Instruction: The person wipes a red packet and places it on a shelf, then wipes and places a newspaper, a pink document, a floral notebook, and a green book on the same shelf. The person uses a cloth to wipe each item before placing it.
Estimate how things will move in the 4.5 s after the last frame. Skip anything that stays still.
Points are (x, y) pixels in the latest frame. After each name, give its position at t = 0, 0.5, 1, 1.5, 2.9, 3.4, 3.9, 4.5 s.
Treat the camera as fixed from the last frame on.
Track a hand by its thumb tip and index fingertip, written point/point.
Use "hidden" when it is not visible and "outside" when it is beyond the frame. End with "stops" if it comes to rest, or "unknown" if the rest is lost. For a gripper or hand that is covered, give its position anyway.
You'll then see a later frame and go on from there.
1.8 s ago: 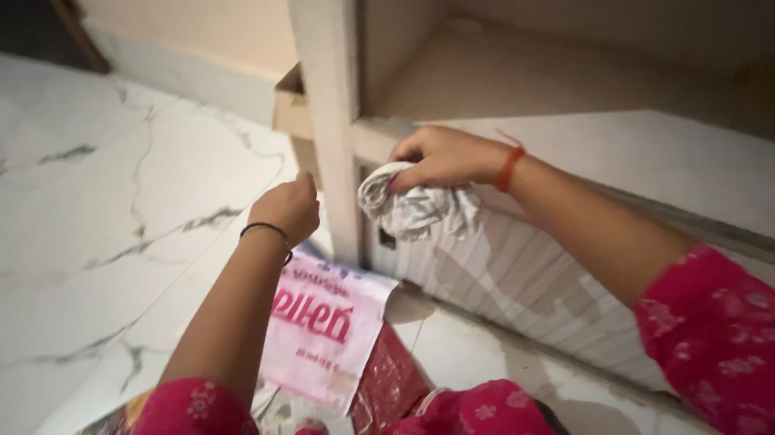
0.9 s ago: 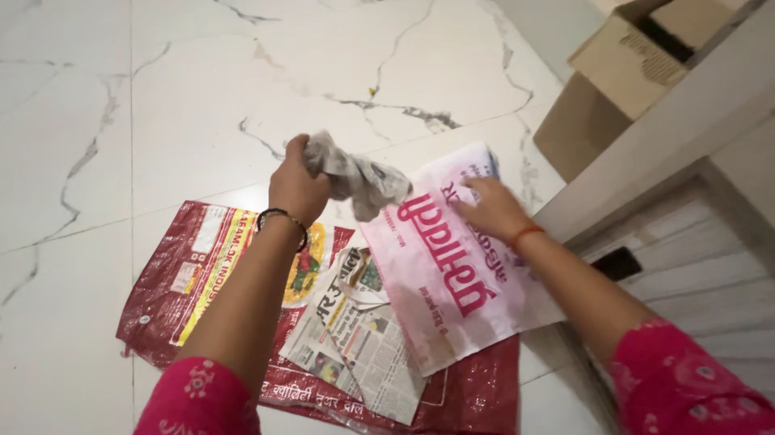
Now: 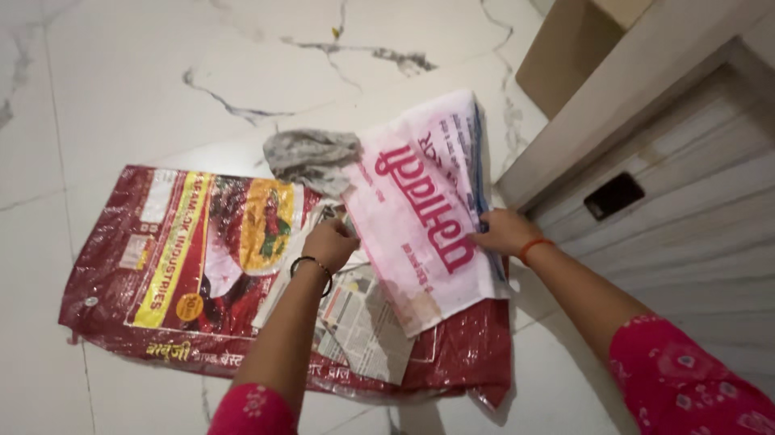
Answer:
pink and white printed carry bag: (424, 211) (416, 196) (406, 209) (420, 132) (393, 54) stops
folded newspaper: (354, 314) (321, 281) (348, 314) (367, 274) (405, 130) stops
large red plastic packet: (260, 280) (260, 280) (260, 280) (260, 280) (260, 280) (293, 236) (320, 191) (759, 119)
left hand: (357, 242)/(347, 240) (383, 261)/(362, 249) (306, 245)/(285, 229) (283, 297)/(273, 290) (274, 325)/(269, 286) (260, 342)/(285, 286) (250, 191)/(254, 180) outside
right hand: (472, 238)/(484, 229) (496, 217)/(507, 203) (460, 287)/(464, 282) (437, 218)/(444, 200) (410, 271)/(394, 238) (440, 315)/(427, 291) (492, 145)/(487, 143) outside

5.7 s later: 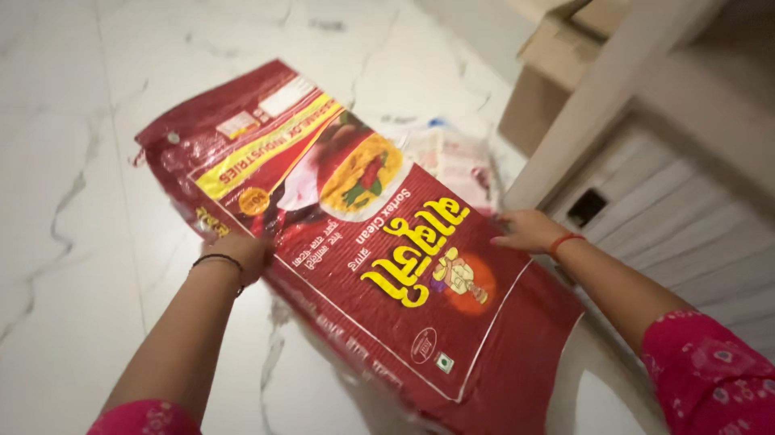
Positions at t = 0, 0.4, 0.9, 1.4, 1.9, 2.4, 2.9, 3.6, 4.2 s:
large red plastic packet: (369, 248) (367, 284) (378, 215) (708, 133) outside outside outside outside outside
left hand: (255, 255)/(264, 255) (239, 312)/(253, 304) (318, 225)/(317, 172) (539, 57)/outside (708, 199)/outside outside outside/(742, 137) (765, 171)/(766, 112) (707, 158)/(731, 114)
right hand: (494, 244)/(499, 222) (484, 289)/(497, 250) (466, 185)/(446, 175) outside outside outside outside outside outside

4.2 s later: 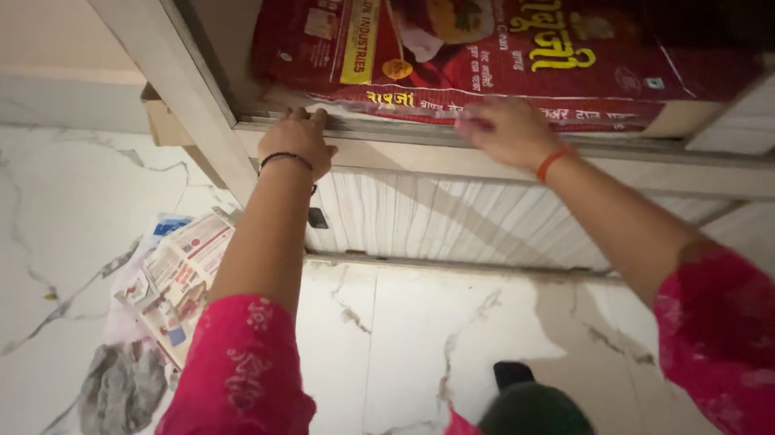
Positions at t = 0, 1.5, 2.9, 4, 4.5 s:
pink and white printed carry bag: (131, 308) (131, 308) (131, 308) (131, 308) (172, 298)
large red plastic packet: (496, 54) (513, 46) (513, 46) hidden hidden
left hand: (333, 152)/(321, 116) (314, 150)/(322, 83) (319, 156)/(330, 103) (127, 403)/(123, 390) (140, 402)/(137, 383)
right hand: (463, 126)/(471, 103) (486, 135)/(509, 120) (507, 119)/(515, 101) (252, 276)/(248, 276) (254, 286)/(250, 278)

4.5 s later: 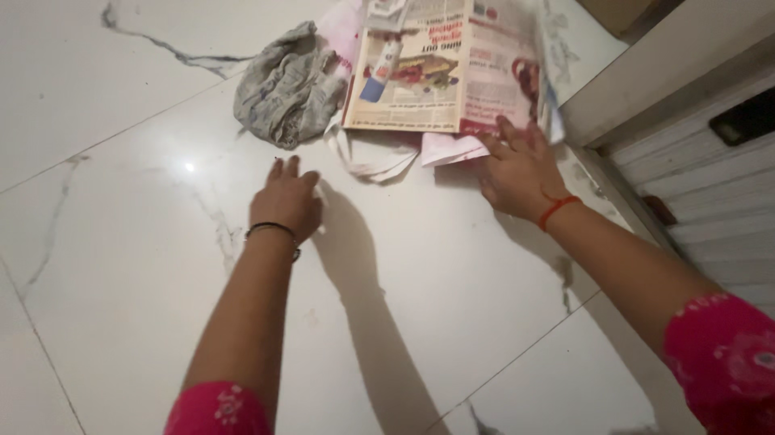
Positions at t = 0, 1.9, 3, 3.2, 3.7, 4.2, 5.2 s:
pink and white printed carry bag: (446, 147) (527, 260) (506, 353) (498, 325) (494, 282) (484, 305) (440, 229)
left hand: (313, 201)/(317, 177) (333, 170)/(342, 150) (373, 244)/(357, 222) (349, 220)/(356, 212) (301, 193)/(300, 170) (306, 193)/(256, 170) (177, 102)/(186, 63)
right hand: (487, 182)/(487, 167) (481, 268)/(458, 241) (541, 235)/(572, 206) (563, 195)/(565, 186) (582, 165)/(600, 152) (578, 155)/(620, 123) (668, 35)/outside

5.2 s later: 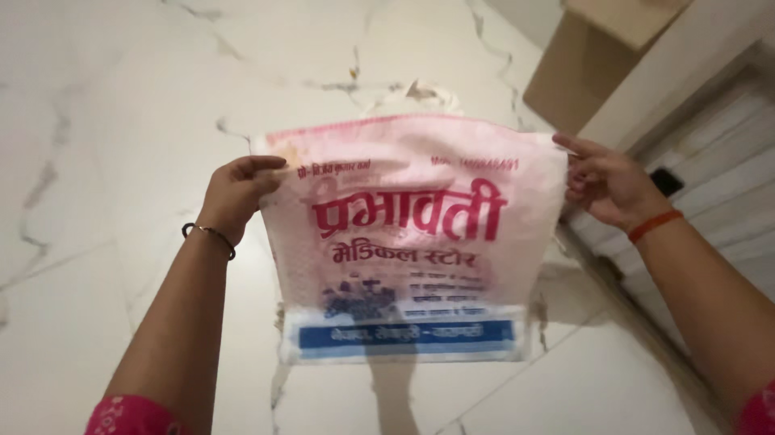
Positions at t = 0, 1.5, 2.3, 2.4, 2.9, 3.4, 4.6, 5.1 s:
pink and white printed carry bag: (408, 239) (471, 157) (723, 177) outside outside outside outside outside
left hand: (274, 187)/(282, 166) (294, 88)/(290, 78) outside outside outside outside outside outside
right hand: (572, 163)/(550, 135) (770, 90)/outside outside outside outside outside outside outside

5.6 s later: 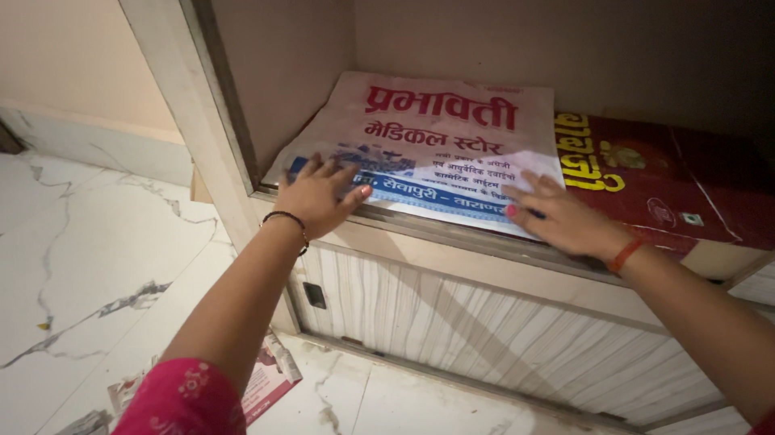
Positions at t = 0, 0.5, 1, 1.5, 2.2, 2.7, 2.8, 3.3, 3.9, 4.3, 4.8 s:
grey wiping cloth: (85, 425) (85, 425) (85, 425) (85, 425) outside (142, 366) (142, 325) hidden hidden hidden hidden
pink and white printed carry bag: (430, 145) (437, 140) (453, 224) stops
left hand: (369, 191)/(355, 161) (356, 186)/(346, 163) (246, 221)/(241, 214) (124, 425)/(117, 412) outside (181, 322)/(208, 327) (154, 289)/(195, 290) outside unknown
right hand: (508, 216)/(505, 189) (518, 219)/(538, 189) (411, 239)/(406, 218) (294, 344)/(291, 331) (263, 358)/(265, 350) (225, 370)/(216, 311) (236, 364)/(238, 342) (201, 233)/(199, 226) unknown

